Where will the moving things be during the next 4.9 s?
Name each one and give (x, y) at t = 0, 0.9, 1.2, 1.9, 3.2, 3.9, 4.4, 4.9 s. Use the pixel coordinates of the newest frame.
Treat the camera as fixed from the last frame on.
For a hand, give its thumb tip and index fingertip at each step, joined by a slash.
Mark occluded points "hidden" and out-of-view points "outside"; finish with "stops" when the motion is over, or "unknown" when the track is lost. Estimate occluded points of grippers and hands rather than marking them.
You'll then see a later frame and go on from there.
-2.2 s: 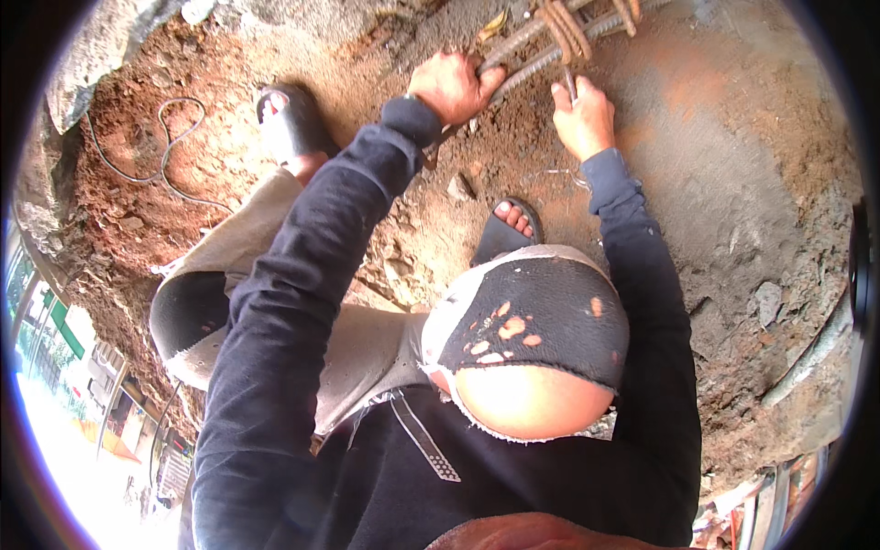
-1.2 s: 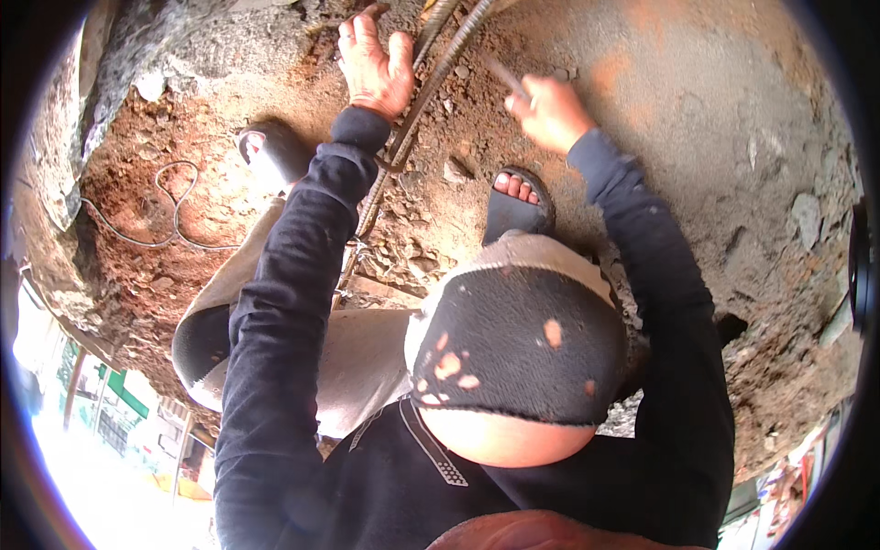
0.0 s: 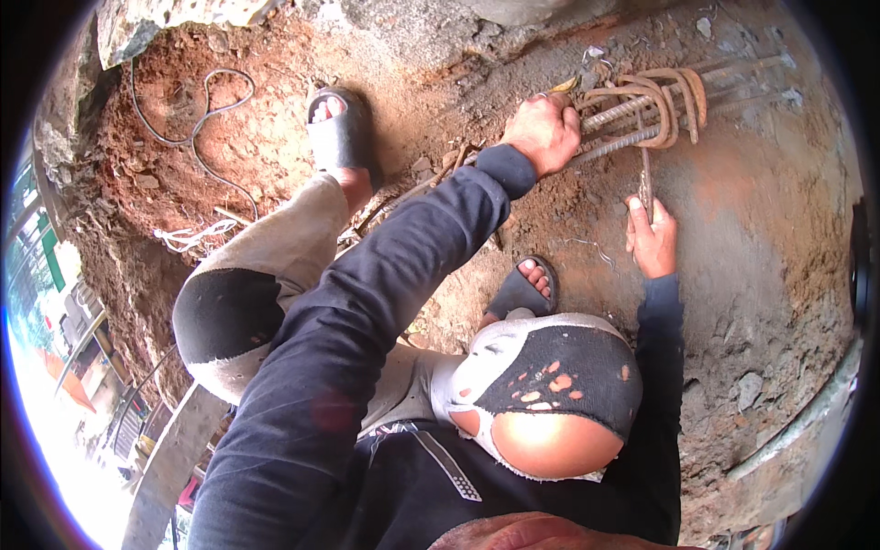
hooked metal bar tool: (646, 172) (646, 140) (641, 174) (657, 154) (556, 168) (570, 201) (501, 172) (525, 176)
rusty rebar cage: (577, 137) (584, 137) (583, 139) (585, 141) (554, 167) stops
left hand: (568, 109)/(565, 117) (571, 115)/(568, 123) (572, 112)/(569, 121) (573, 112)/(569, 119) (445, 394)/(485, 371) (437, 244)/(479, 208) (576, 259)/(561, 195) (487, 253)/(466, 242)
right hand: (633, 199)/(629, 210) (638, 170)/(633, 176) (635, 204)/(633, 214) (641, 181)/(637, 186) (565, 215)/(578, 218) (559, 252)/(560, 258) (523, 260)/(544, 216) (682, 133)/(689, 130)

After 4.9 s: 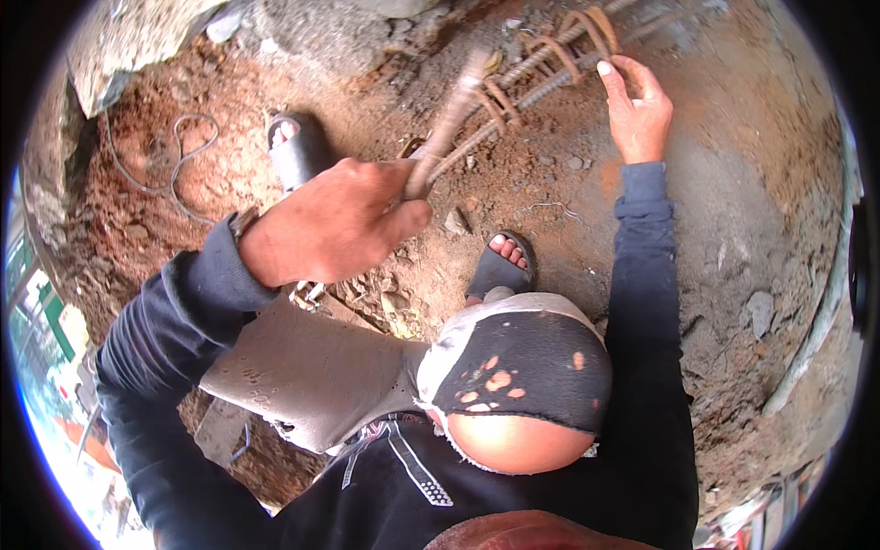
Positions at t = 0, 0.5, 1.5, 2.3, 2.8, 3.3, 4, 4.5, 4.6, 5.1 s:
hooked metal bar tool: (443, 135) (458, 154) (408, 127) (637, 135) (630, 98) (625, 80) (618, 82) (612, 78) (615, 81) (616, 68)
rusty rebar cage: (484, 113) (484, 113) (484, 113) (495, 95) (498, 97) (506, 101) (519, 105) stops
left hand: (422, 210)/(406, 209) (406, 217)/(395, 208) (442, 196)/(423, 195) (523, 121)/(489, 69) (522, 125)/(493, 76) (524, 124)/(497, 79) (531, 130)/(501, 80) (530, 134)/(505, 82) (527, 134)/(503, 81) (525, 133)/(499, 77)
right hand: (609, 67)/(618, 65) (632, 64)/(629, 55) (595, 106)/(592, 92) (646, 174)/(648, 179) (638, 124)/(641, 132) (630, 98)/(635, 110) (620, 103)/(626, 114) (608, 91)/(614, 101) (608, 89)/(616, 102) (613, 83)/(624, 97)

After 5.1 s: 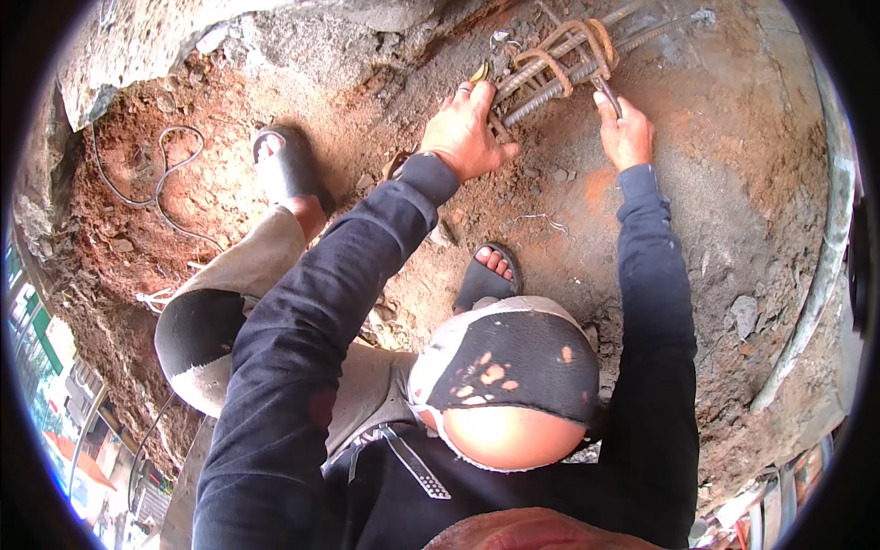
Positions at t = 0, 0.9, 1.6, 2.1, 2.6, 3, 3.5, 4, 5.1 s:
hooked metal bar tool: (600, 80) (616, 93) (593, 78) (604, 72) (673, 151) (661, 130) (683, 134) (670, 124) (671, 116)
rusty rebar cage: (502, 113) (590, 46) (586, 55) (573, 69) (548, 96) (553, 98) (570, 97) (561, 87) (481, 120)
left hand: (509, 147)/(483, 91) (611, 78)/(572, 13) (591, 64)/(574, 9) (567, 36)/(556, 16) (585, 45)/(575, 23) (584, 38)/(595, 24) (577, 36)/(577, 25) (568, 20)/(574, 19) (569, 28)/(588, 22)
right hand: (596, 95)/(607, 109) (608, 90)/(617, 99) (602, 97)/(611, 109) (618, 95)/(628, 108) (681, 196)/(673, 213) (666, 170)/(664, 183) (675, 181)/(688, 191) (671, 193)/(686, 205) (683, 174)/(692, 170)

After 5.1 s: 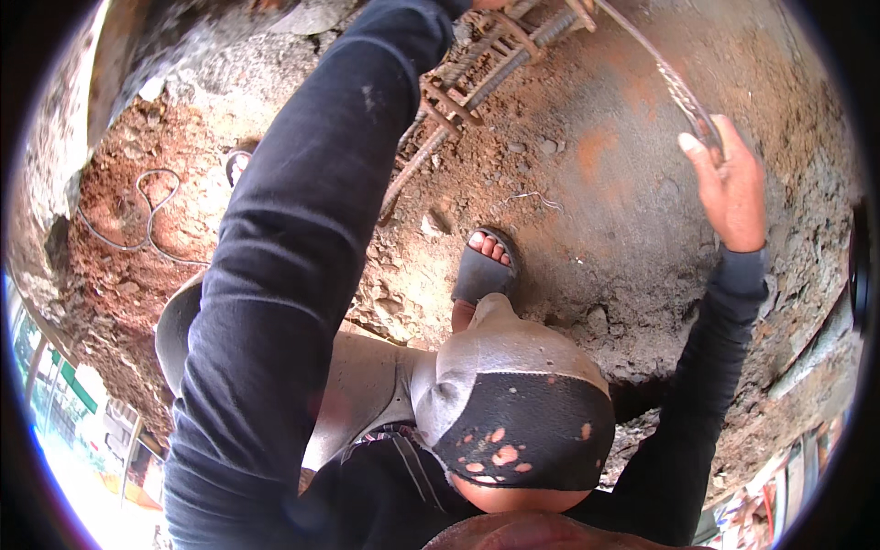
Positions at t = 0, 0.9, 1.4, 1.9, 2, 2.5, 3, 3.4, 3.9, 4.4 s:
hooked metal bar tool: (667, 71) (654, 60) (567, 87) (548, 69) (635, 130) (615, 63) (678, 101) (595, 76) (557, 39) (602, 53)
rusty rebar cage: (454, 99) (470, 92) (455, 96) (429, 93) (569, 17) (466, 79) (471, 82) (436, 105) (448, 107) (497, 78)
left hand: outside outside outside outside (564, 20)/(532, 2) outside outside outside (515, 9)/outside (498, 17)/outside
right hand: (687, 140)/(698, 134) (688, 107)/(688, 86) (546, 117)/(542, 121) (565, 131)/(562, 142) (609, 172)/(605, 180) (613, 117)/(603, 134) (683, 148)/(668, 172) (608, 115)/(614, 137) (566, 45)/(577, 61) (619, 72)/(618, 91)

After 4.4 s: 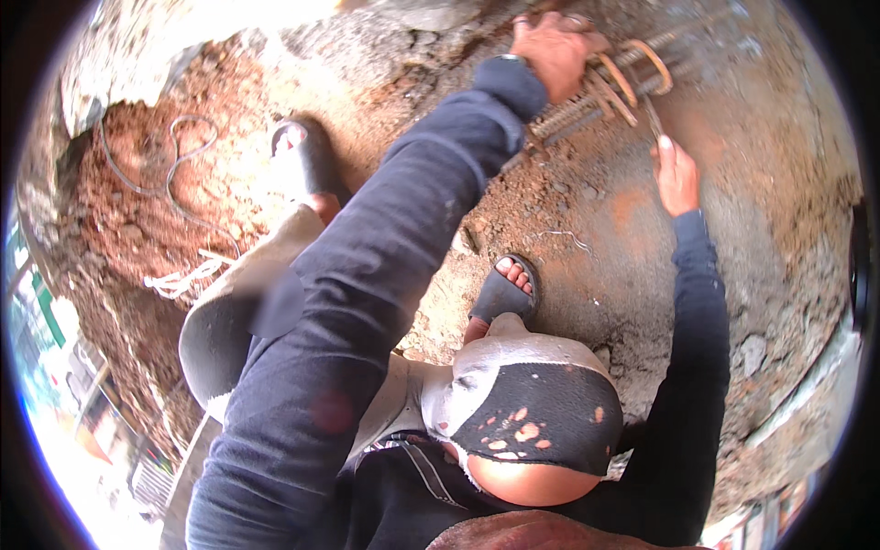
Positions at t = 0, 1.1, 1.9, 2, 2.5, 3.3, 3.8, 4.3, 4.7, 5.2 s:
hooked metal bar tool: (652, 115) (587, 128) (631, 115) (614, 134) (683, 158) hidden hidden hidden hidden hidden
rusty rebar cage: (553, 117) (486, 141) (506, 147) (495, 146) (478, 158) (412, 235) stops
left hand: (576, 64)/(599, 37) (564, 48)/(574, 34) (565, 48)/(570, 22) (573, 53)/(584, 28) (524, 176)/(503, 155) (424, 255)/(443, 224) (312, 248)/(329, 218) (175, 386)/(167, 351) (401, 398)/(406, 378) (265, 290)/(262, 287)
right hand: (663, 136)/(656, 151) (587, 151)/(598, 151) (609, 132)/(620, 148) (604, 166)/(609, 186) (630, 255)/(647, 225) (422, 239)/(436, 210) (530, 489)/(551, 413) (517, 411)/(493, 230) (495, 388)/(455, 226) (596, 229)/(521, 211)

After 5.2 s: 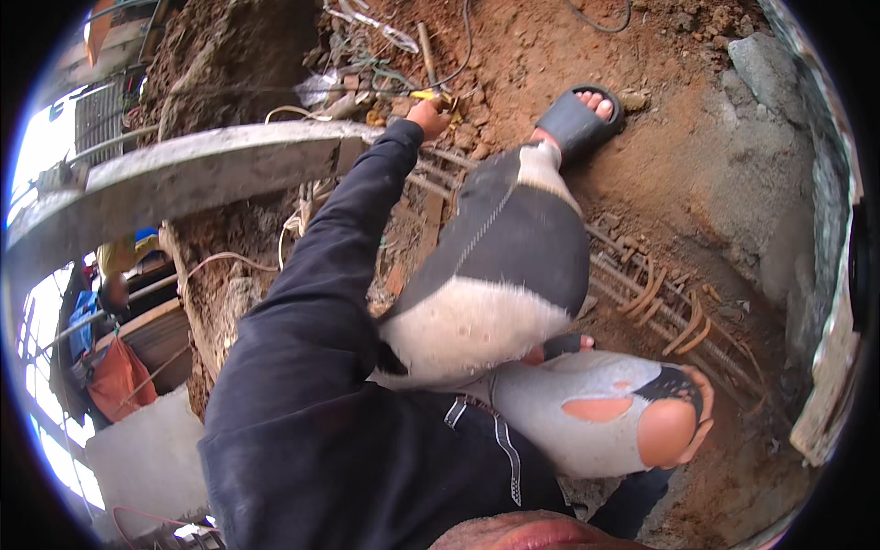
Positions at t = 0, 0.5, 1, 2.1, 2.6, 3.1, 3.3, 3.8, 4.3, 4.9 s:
rusty rebar cage: (605, 268) (605, 268) (605, 268) (693, 297) (685, 297) (684, 295) stops
claw hammer: (429, 62) (447, 64) (471, 112) (702, 428) (732, 361) (737, 348) (725, 348) (754, 372) (745, 364) (744, 358)
left hand: (448, 116)/(444, 108) (462, 113)/(453, 108) (402, 75)/(402, 82) (674, 328)/(728, 298) (673, 322)/(717, 303) (673, 304)/(720, 300) (673, 301)/(718, 304) (668, 296)/(714, 298) (665, 299)/(708, 300) (668, 299)/(708, 302)
right hand: (716, 423)/(696, 372) (721, 398)/(695, 362) (716, 421)/(712, 370) (680, 391)/(662, 391) (701, 354)/(693, 357) (716, 344)/(709, 349) (705, 344)/(697, 355) (736, 370)/(727, 376) (733, 375)/(722, 384) (723, 363)/(716, 375)

